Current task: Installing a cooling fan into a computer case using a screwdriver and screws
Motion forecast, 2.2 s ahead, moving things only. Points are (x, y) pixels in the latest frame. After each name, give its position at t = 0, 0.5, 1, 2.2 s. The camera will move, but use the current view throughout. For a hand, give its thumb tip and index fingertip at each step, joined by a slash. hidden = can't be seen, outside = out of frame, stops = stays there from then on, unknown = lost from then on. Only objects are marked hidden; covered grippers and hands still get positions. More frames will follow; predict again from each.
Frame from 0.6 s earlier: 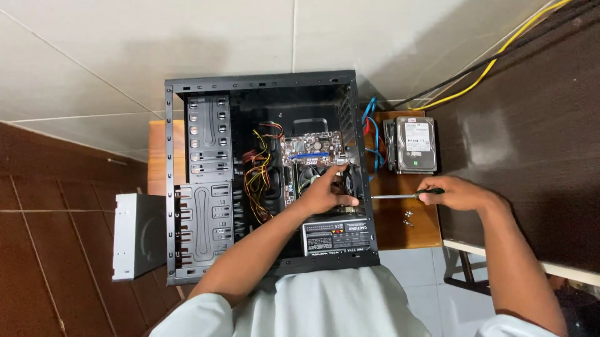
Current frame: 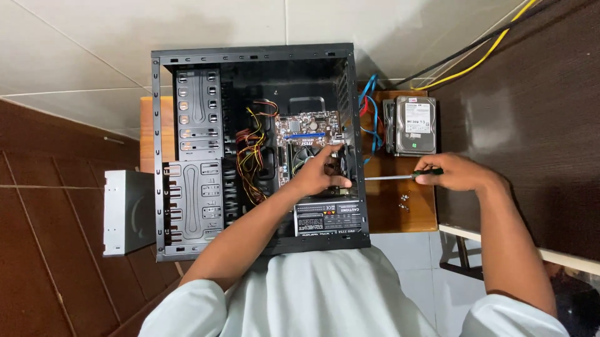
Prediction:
screwdriver with black and green handle: (407, 176) (408, 179) (381, 177) (382, 173)
left hand: (350, 184)/(342, 145) (353, 188)/(342, 141) (331, 189)/(308, 201) (322, 206)/(323, 211)
right hand: (416, 181)/(417, 179) (418, 193)/(420, 175) (388, 202)/(392, 192) (388, 187)/(390, 188)

